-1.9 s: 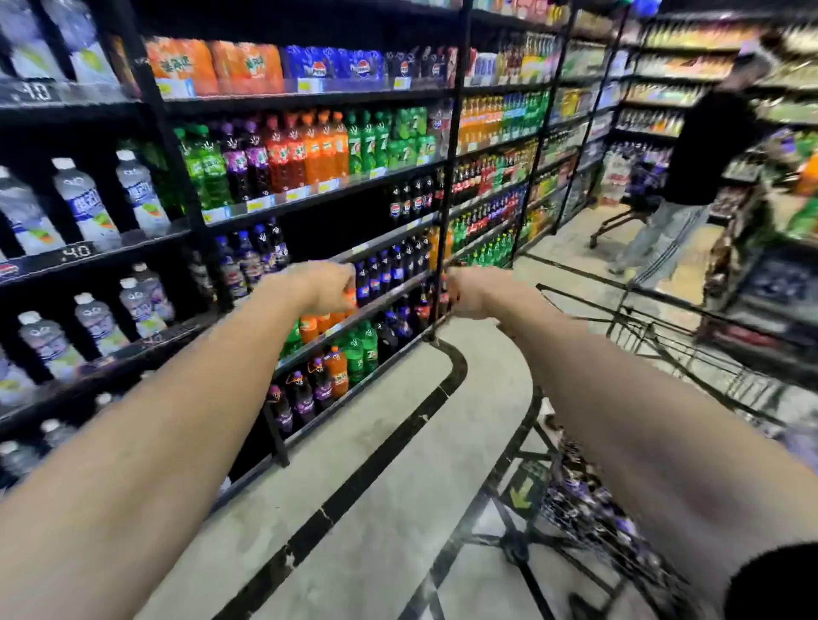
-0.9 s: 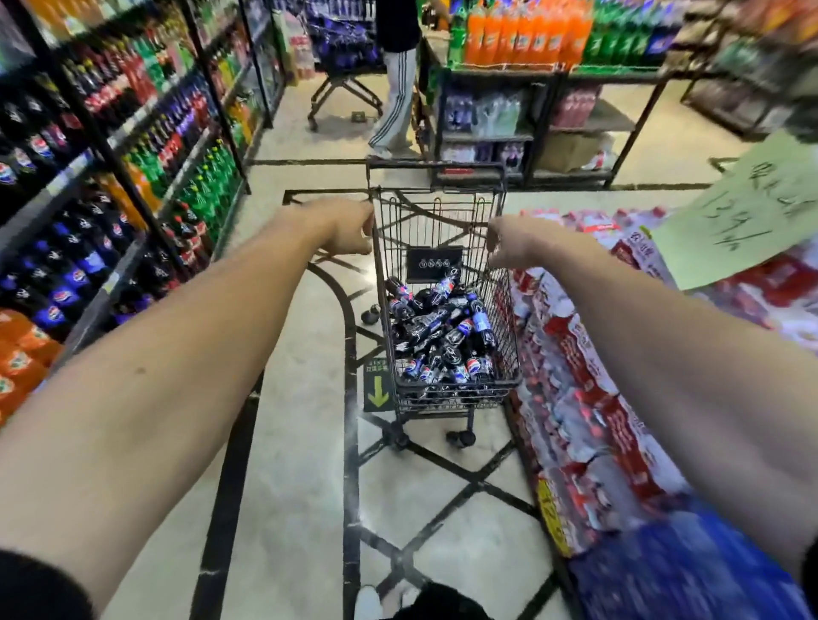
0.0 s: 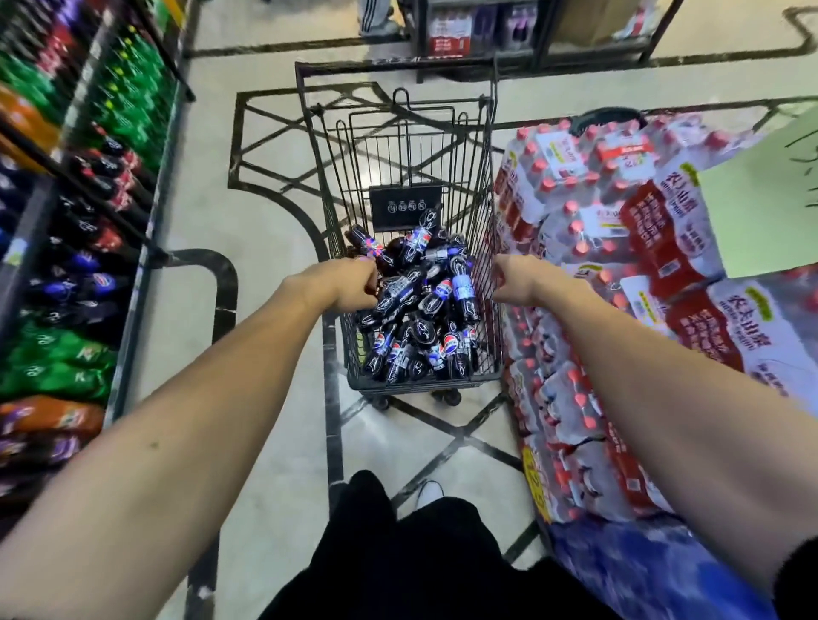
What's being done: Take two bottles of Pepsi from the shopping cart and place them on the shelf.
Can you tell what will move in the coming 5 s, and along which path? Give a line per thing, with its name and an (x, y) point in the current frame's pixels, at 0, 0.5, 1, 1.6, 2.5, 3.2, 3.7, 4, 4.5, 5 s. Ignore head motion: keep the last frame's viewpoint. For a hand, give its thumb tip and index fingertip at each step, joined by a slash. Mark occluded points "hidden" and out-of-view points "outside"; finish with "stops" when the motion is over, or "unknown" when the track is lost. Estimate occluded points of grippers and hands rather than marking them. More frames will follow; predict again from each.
Pepsi bottle with black and blue dotted label: (395, 295) (395, 295) (395, 295) (404, 289) (128, 313) outside outside outside outside outside
Pepsi bottle with blue and white cartoon label: (435, 357) (435, 357) (435, 357) (426, 343) (182, 204) outside outside outside outside outside
left hand: (374, 299)/(368, 286) (374, 295)/(370, 285) (385, 305)/(381, 294) (407, 301)/(394, 283) (157, 310)/(121, 313) outside outside outside outside outside
right hand: (497, 295)/(496, 275) (462, 299)/(462, 285) (439, 340)/(445, 329) (417, 350)/(429, 322) (172, 221)/(174, 173) outside outside outside outside outside

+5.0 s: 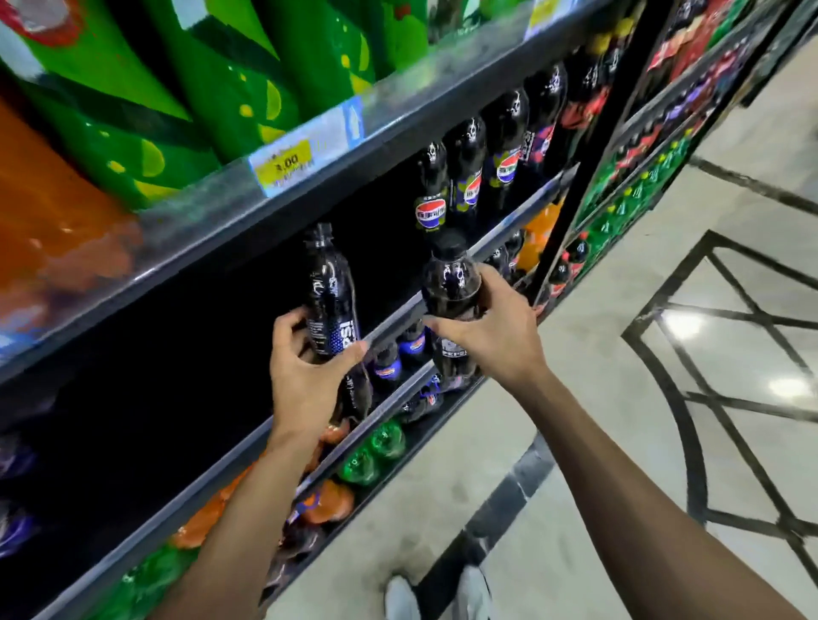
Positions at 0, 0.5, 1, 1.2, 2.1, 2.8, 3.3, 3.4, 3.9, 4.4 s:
Pepsi bottle with black and blue dotted label: (335, 330) (318, 306) (286, 275) (282, 272) (263, 230) (266, 218) (266, 213) (266, 213) (268, 227) (268, 227)
Pepsi bottle with blue and white cartoon label: (452, 313) (391, 287) (346, 266) (332, 259) (316, 216) (306, 198) (304, 199) (304, 199) (301, 212) (301, 212)
left hand: (364, 346)/(316, 312) (345, 312)/(313, 277) (314, 271)/(259, 240) (309, 270)/(251, 239) (290, 237)/(257, 216) (296, 240)/(262, 221) (294, 238)/(260, 220) (294, 238)/(258, 220) (295, 241)/(259, 223) (274, 333)/(252, 311)
right hand: (420, 317)/(451, 269) (383, 277)/(399, 233) (333, 223)/(345, 198) (315, 249)/(333, 205) (313, 237)/(324, 204) (303, 225)/(318, 189) (306, 228)/(317, 192) (306, 227)/(317, 192) (310, 235)/(328, 199) (354, 289)/(346, 268)

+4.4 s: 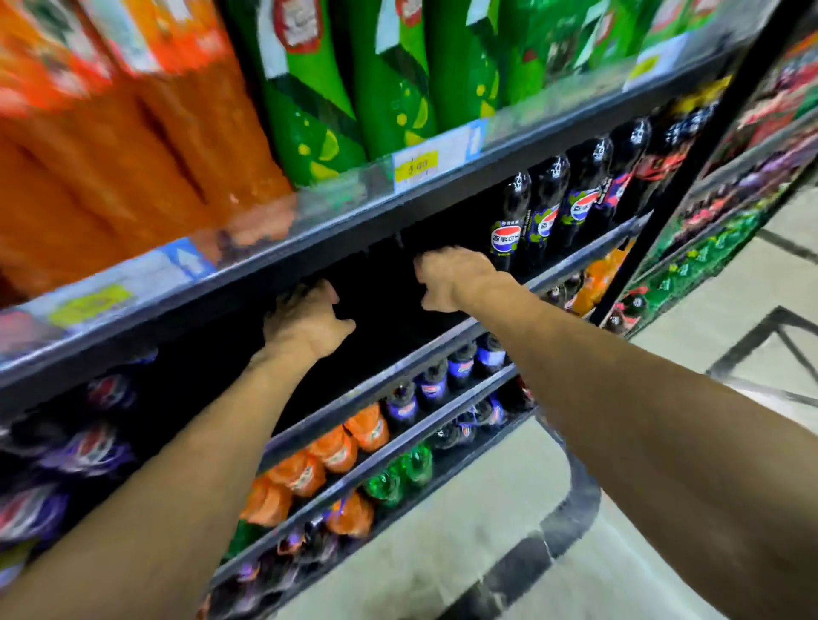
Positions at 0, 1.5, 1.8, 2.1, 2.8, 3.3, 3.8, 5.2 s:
left hand: (354, 323)/(336, 302) outside unknown

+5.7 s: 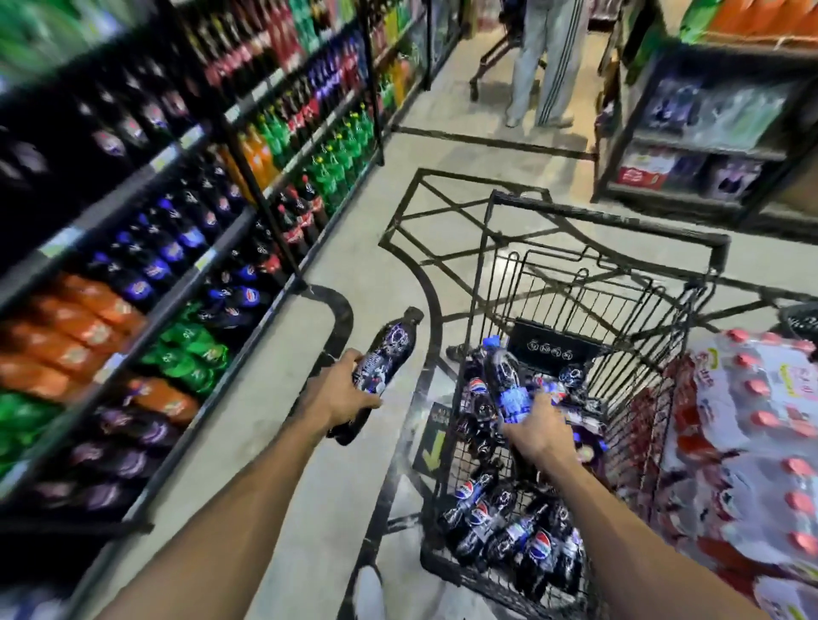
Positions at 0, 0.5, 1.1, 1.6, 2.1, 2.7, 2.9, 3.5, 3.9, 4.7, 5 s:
Pepsi bottle with black and white graphic label: (374, 375) (177, 354) (25, 321) (19, 249) (21, 216) (33, 179) (20, 168) stops
Pepsi bottle with blue cap and blue label: (513, 401) (317, 333) (155, 268) (133, 213) (97, 191) (83, 165) (68, 149) (53, 157) (57, 163) (46, 160) (46, 160)
left hand: (383, 402)/(364, 362) (185, 381)/(162, 347) (43, 333)/(8, 314) (45, 265)/(14, 252) (44, 229)/(19, 221) (50, 189)/(37, 182) (41, 172)/(19, 171) (51, 185)/(7, 172) (56, 198)/(7, 177) (47, 194)/(5, 177) (46, 193)/(3, 178)
right hand: (503, 426)/(536, 402) (306, 362)/(331, 328) (148, 289)/(169, 258) (131, 233)/(146, 210) (98, 208)/(113, 190) (83, 182)/(84, 161) (63, 164)/(69, 147) (50, 175)/(56, 145) (68, 186)/(60, 154) (58, 185)/(56, 158) (58, 187)/(60, 163)

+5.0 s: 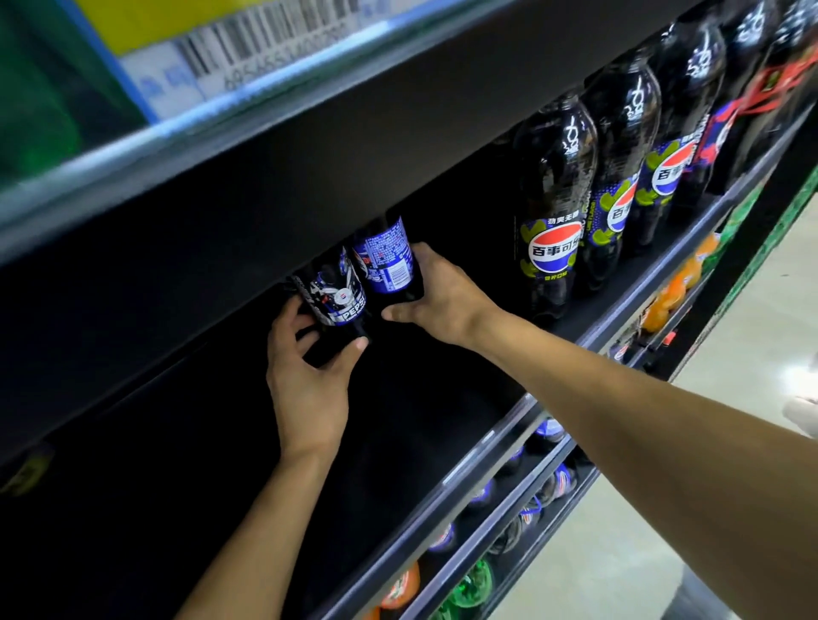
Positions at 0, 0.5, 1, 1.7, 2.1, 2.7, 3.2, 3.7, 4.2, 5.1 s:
Pepsi bottle with black and white graphic label: (331, 293) (325, 312) stops
Pepsi bottle with blue cap and blue label: (383, 256) (387, 274) stops
left hand: (361, 340)/(299, 295) (334, 510)/(304, 465) unknown
right hand: (384, 318)/(400, 258) (428, 461)/(405, 379) unknown

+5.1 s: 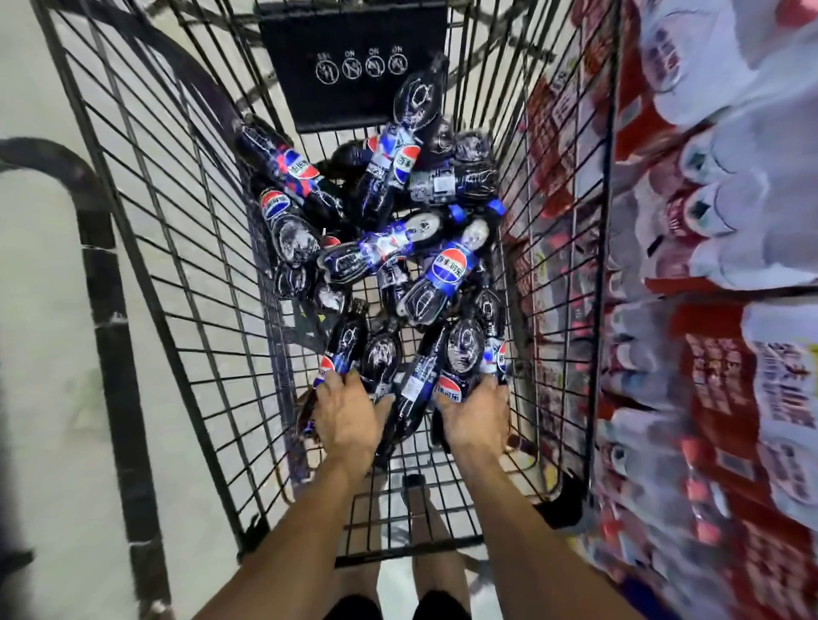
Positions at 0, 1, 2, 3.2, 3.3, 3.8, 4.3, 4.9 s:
Pepsi bottle with black cap and round logo: (374, 381) (250, 390) hidden hidden hidden hidden hidden hidden
Pepsi bottle with black cap and round logo: (455, 380) (500, 366) hidden hidden hidden hidden hidden hidden
left hand: (395, 393)/(352, 372) (293, 407)/(193, 355) unknown
right hand: (433, 395)/(480, 380) (445, 397)/(521, 320) unknown

